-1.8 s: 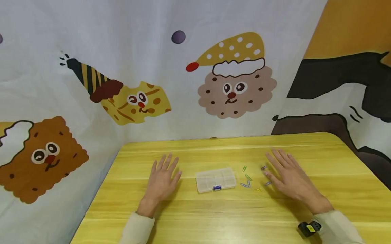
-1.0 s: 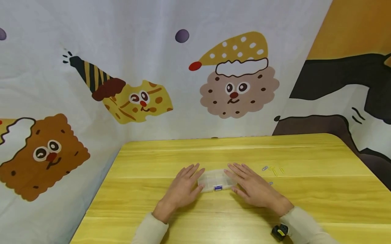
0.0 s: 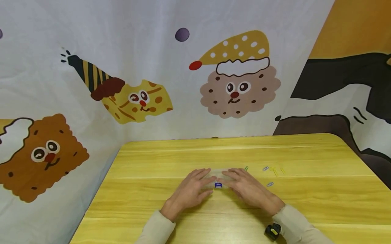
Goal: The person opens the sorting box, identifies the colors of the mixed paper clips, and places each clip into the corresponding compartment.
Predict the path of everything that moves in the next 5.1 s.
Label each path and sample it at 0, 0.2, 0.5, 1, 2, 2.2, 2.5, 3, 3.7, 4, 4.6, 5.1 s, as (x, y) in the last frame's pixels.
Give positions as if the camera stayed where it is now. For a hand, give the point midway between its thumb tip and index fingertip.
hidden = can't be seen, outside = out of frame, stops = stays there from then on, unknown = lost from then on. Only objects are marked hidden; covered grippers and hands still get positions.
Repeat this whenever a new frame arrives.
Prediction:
left hand: (215, 185) (215, 185) (214, 183) (214, 180) (215, 179) (215, 178) (215, 178) (215, 182) (214, 182) (214, 182) (213, 182) (214, 175)
right hand: (225, 184) (226, 183) (226, 182) (221, 183) (222, 182) (222, 182) (223, 183) (224, 193) (232, 177) (234, 175) stops

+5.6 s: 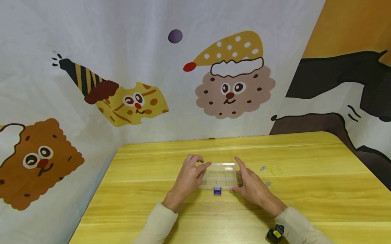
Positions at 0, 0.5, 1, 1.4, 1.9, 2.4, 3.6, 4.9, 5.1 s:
left hand: (210, 167) (209, 165) (212, 176) (211, 180) stops
right hand: (234, 174) (235, 173) (235, 175) (235, 175) (238, 176) (259, 167) (281, 170) stops

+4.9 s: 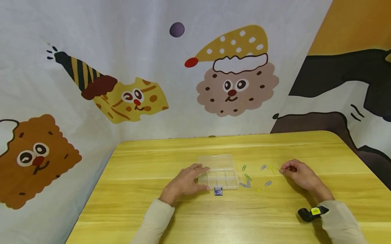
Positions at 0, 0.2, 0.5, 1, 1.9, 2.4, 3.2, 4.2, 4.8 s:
yellow paper clip: (280, 170) (280, 171) (279, 170) (278, 168) (249, 169) (237, 174) (231, 179) (230, 182) (230, 182)
right hand: (283, 170) (283, 170) (283, 169) (281, 167) (251, 169) (240, 173) (234, 179) (236, 180) (256, 180)

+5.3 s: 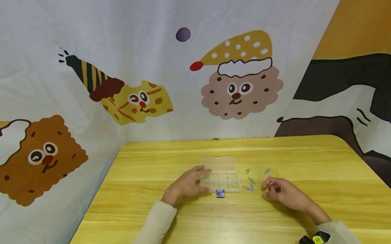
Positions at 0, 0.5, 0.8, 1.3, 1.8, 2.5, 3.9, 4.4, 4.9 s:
yellow paper clip: (262, 194) (262, 194) (262, 194) (261, 194) (261, 194) (262, 184) (245, 174) (239, 178) (235, 181)
right hand: (265, 193) (265, 195) (265, 196) (266, 197) (265, 196) (270, 187) (250, 176) (243, 178) (239, 179)

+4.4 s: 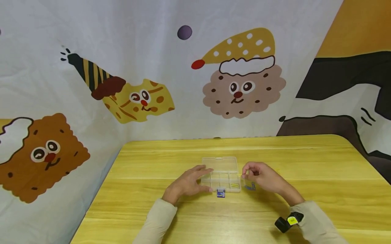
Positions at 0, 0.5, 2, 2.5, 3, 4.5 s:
yellow paper clip: (241, 177) (236, 180) (236, 184) stops
right hand: (244, 177) (241, 179) (247, 178) (260, 174) (274, 170) (277, 172)

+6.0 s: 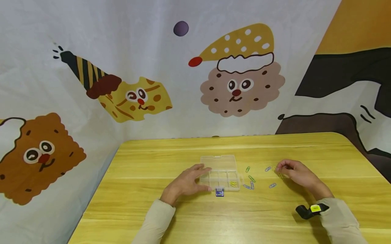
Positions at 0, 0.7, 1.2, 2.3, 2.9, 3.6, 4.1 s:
yellow paper clip: (276, 170) (276, 170) (267, 169) (242, 178) (236, 180) (234, 182) (234, 185)
right hand: (279, 169) (279, 168) (271, 169) (245, 178) (238, 180) stops

